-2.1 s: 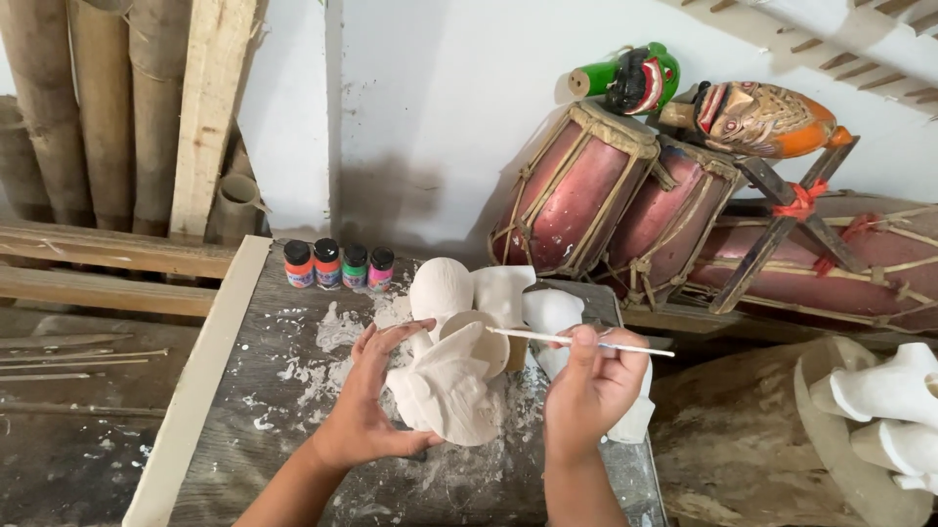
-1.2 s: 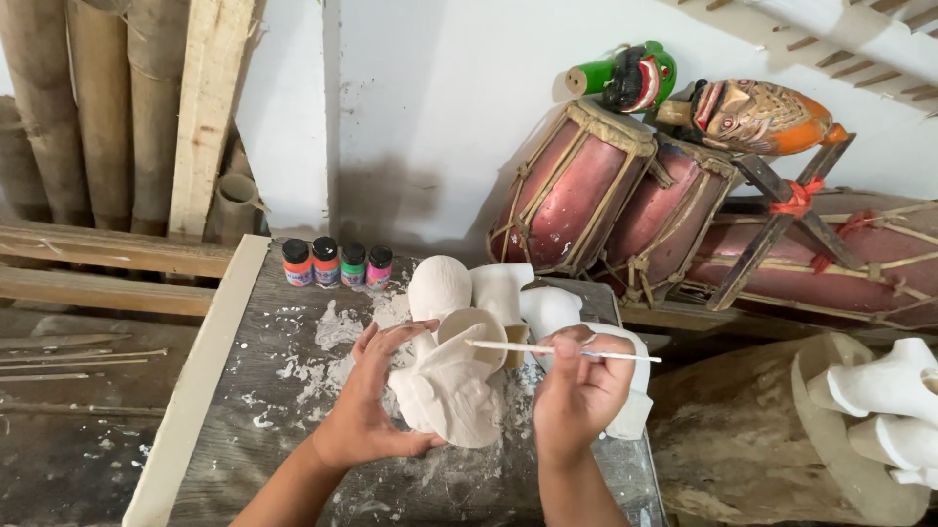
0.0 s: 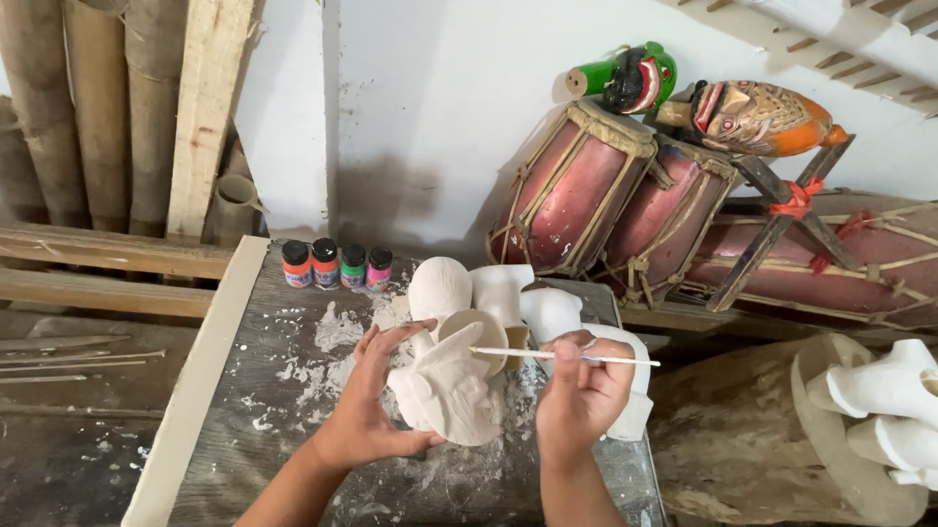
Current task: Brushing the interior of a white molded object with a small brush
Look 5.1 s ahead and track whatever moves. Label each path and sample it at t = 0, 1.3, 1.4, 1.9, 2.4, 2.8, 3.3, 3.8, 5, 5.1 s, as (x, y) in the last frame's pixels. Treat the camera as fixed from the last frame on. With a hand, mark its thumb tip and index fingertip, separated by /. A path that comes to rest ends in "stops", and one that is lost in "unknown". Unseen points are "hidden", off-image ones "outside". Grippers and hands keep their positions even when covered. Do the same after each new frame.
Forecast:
white molded puppet head: (444, 389) (404, 327) (406, 328) (410, 327) (414, 330) (415, 331) (415, 330) (416, 331) (421, 339) (423, 340)
small white paintbrush: (564, 356) (562, 315) (560, 320) (517, 347) (530, 347) (548, 349) (547, 358) (525, 378) (576, 350) (558, 368)
left hand: (440, 442)/(419, 334) (356, 322)/(418, 312) (357, 321)/(426, 335) (366, 320)/(427, 347) (371, 322)/(431, 346) (371, 324)/(433, 345) (370, 324)/(433, 345) (372, 323)/(430, 349) (375, 328)/(440, 344) (377, 329)/(442, 347)
right hand: (566, 351)/(577, 357) (582, 308)/(568, 313) (591, 309)/(575, 314) (543, 340)/(530, 335) (555, 342)/(547, 339) (573, 349)/(562, 343) (568, 361)/(560, 354) (537, 378)/(531, 368) (604, 355)/(596, 345) (576, 366)/(569, 363)

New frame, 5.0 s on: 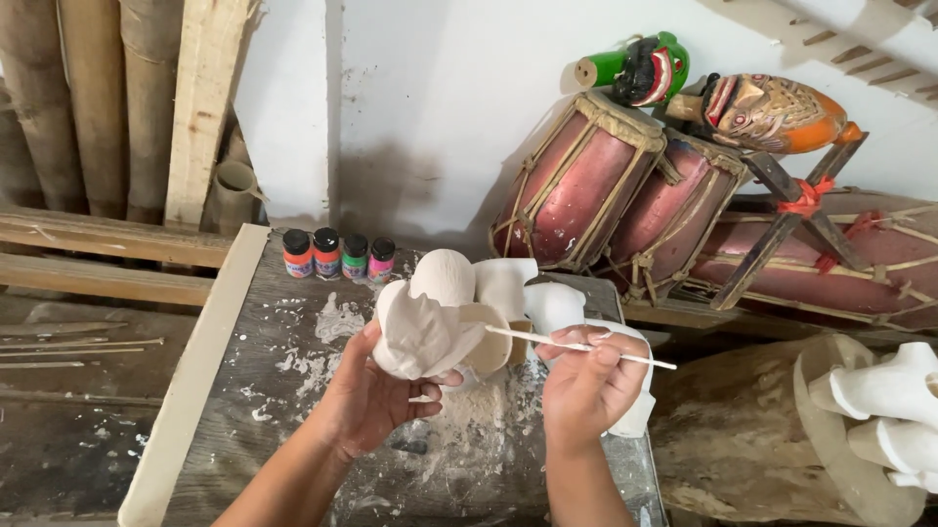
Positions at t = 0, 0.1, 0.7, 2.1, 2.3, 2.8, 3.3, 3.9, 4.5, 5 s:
white molded puppet head: (422, 332) (424, 333) (422, 335) (433, 347) (432, 347) (433, 347) (433, 348) (431, 345) (424, 336) (426, 335)
small white paintbrush: (580, 347) (562, 365) (566, 350) (579, 323) (567, 335) (586, 333) (585, 341) (588, 335) (579, 337) (582, 354)
left hand: (376, 321)/(441, 338) (378, 322)/(444, 341) (376, 326)/(438, 338) (386, 343)/(436, 334) (386, 345)/(439, 335) (384, 342)/(432, 331) (384, 345)/(433, 332) (382, 343)/(434, 333) (378, 330)/(442, 334) (377, 329)/(441, 330)
right hand: (610, 353)/(601, 342) (581, 364)/(574, 360) (588, 352)/(580, 344) (616, 312)/(603, 310) (597, 325)/(586, 325) (620, 327)/(607, 323) (619, 334)/(608, 332) (623, 331)/(615, 331) (605, 335)/(600, 332) (606, 354)/(603, 350)

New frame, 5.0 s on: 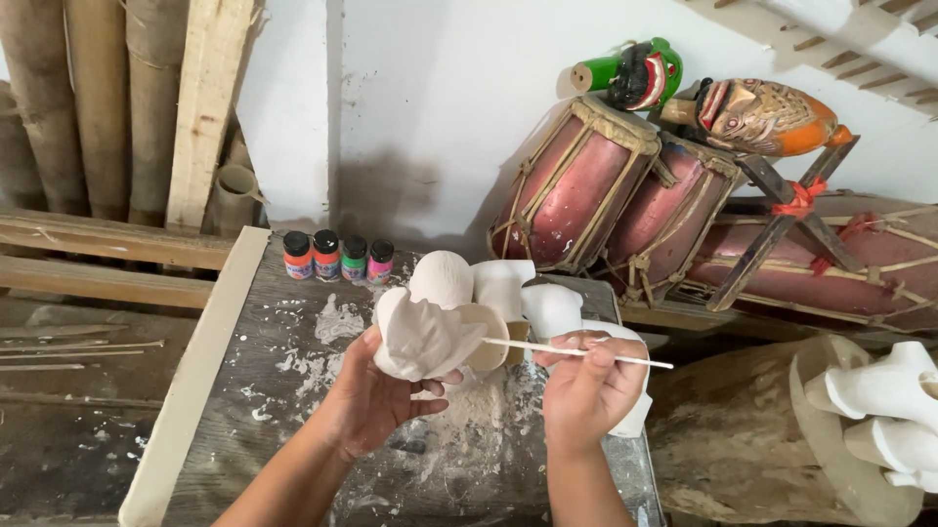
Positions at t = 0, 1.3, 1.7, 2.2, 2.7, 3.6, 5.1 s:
white molded puppet head: (424, 335) (429, 346) (433, 349) (433, 349) (432, 351) (441, 378) (447, 405)
left hand: (376, 330)/(439, 331) (382, 338)/(439, 334) (384, 343)/(438, 333) (383, 343)/(438, 335) (384, 347)/(436, 339) (409, 398)/(443, 382) (442, 464)/(424, 347)
right hand: (601, 353)/(598, 349) (610, 347)/(603, 345) (619, 347)/(614, 342) (613, 361)/(607, 355) (607, 354)/(598, 352) (632, 341)/(619, 338) (603, 329)/(586, 325)

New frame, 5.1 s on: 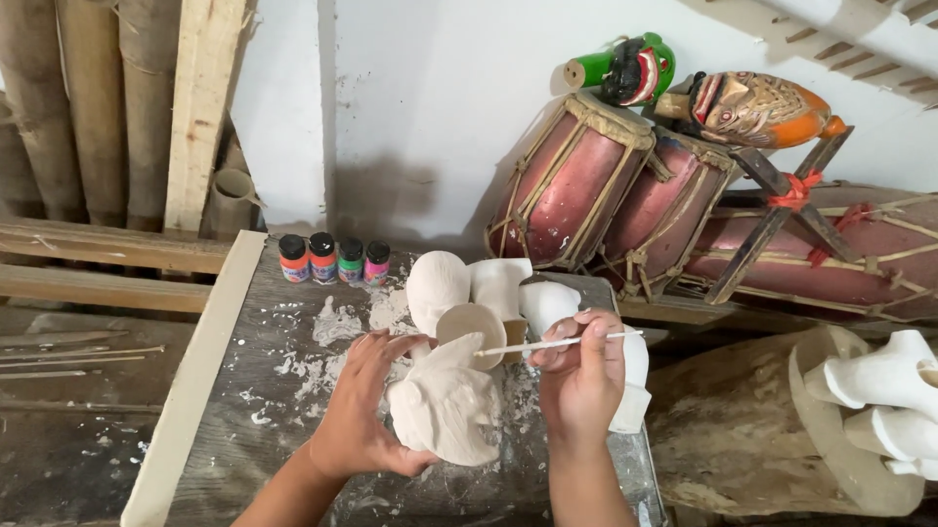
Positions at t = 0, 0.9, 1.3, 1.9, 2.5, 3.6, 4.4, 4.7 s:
white molded puppet head: (444, 404) (414, 348) (421, 367) (407, 348) (395, 360) (428, 344) (438, 354) (441, 360)
small white paintbrush: (558, 343) (545, 313) (474, 338) (503, 340) (495, 339) (585, 306) (531, 327) (543, 315)
left hand: (440, 463)/(421, 347) (410, 385)/(407, 330) (436, 419)/(369, 330) (363, 358)/(433, 347) (385, 399)/(422, 344) (390, 351)/(450, 360) (400, 352)/(463, 362) (399, 361)/(462, 370)
right hand: (599, 325)/(582, 321) (555, 299)/(543, 303) (457, 341)/(457, 346) (488, 342)/(483, 340) (487, 340)/(482, 330) (620, 276)/(603, 279) (540, 317)/(553, 298) (547, 308)/(566, 295)

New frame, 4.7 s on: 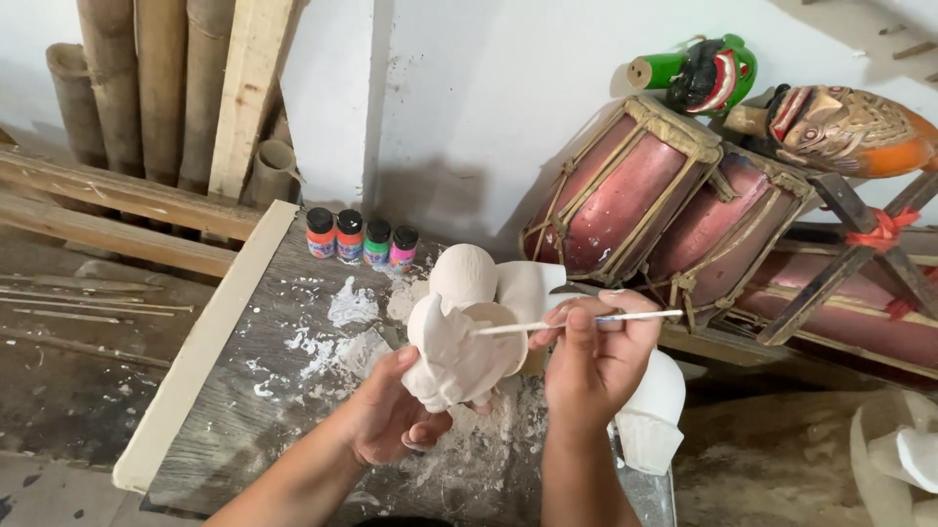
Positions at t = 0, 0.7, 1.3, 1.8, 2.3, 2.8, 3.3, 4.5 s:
small white paintbrush: (576, 322) (570, 342) (595, 337) (570, 338) (573, 355) (585, 344) (593, 346) (582, 350)
left hand: (411, 351)/(478, 372) (417, 359)/(478, 387) (420, 362)/(479, 380) (420, 362)/(480, 380) (421, 363)/(476, 386) (424, 369)/(477, 389) stops
right hand: (581, 313)/(605, 303) (570, 334)/(593, 321) (607, 332)/(628, 319) (569, 326)/(594, 315) (564, 349)/(599, 340) (580, 331)/(613, 331) (594, 333)/(622, 337) (576, 335)/(606, 340)

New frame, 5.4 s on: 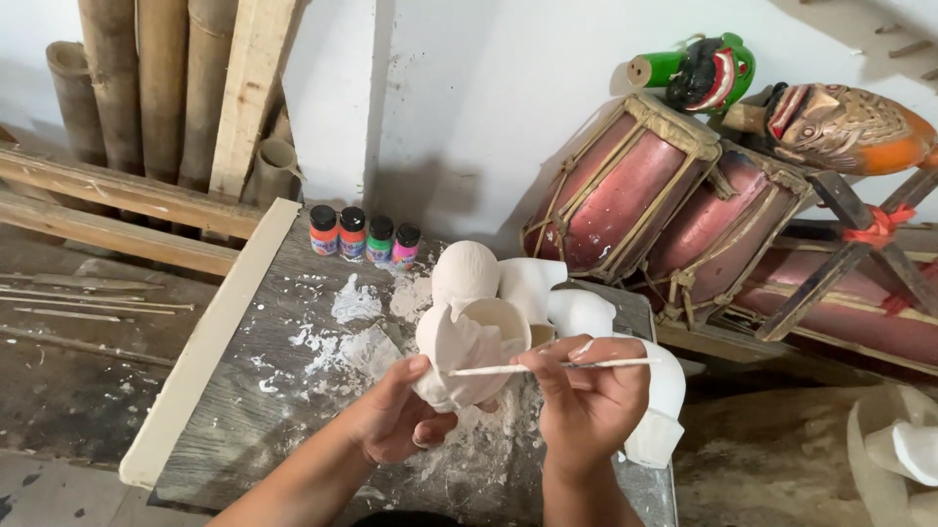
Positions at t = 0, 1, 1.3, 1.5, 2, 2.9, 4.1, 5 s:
white molded puppet head: (462, 359) (461, 356) (462, 355) (461, 356) (455, 357) (419, 337) (435, 339) (438, 338)
small white paintbrush: (555, 366) (530, 326) (554, 327) (542, 329) (568, 320) (522, 296) (536, 333) (565, 325)
left hand: (425, 363)/(479, 374) (424, 357)/(478, 371) (425, 358)/(477, 373) (425, 360)/(479, 376) (421, 361)/(473, 372) (387, 333)/(446, 347) (402, 336)/(468, 338) (405, 344)/(471, 338)
right hand: (533, 357)/(581, 360) (544, 309)/(553, 304) (567, 310)/(579, 303) (550, 315)/(560, 312) (594, 303)/(591, 296) (517, 297)/(511, 294) (572, 314)/(567, 303) (592, 320)/(592, 300)

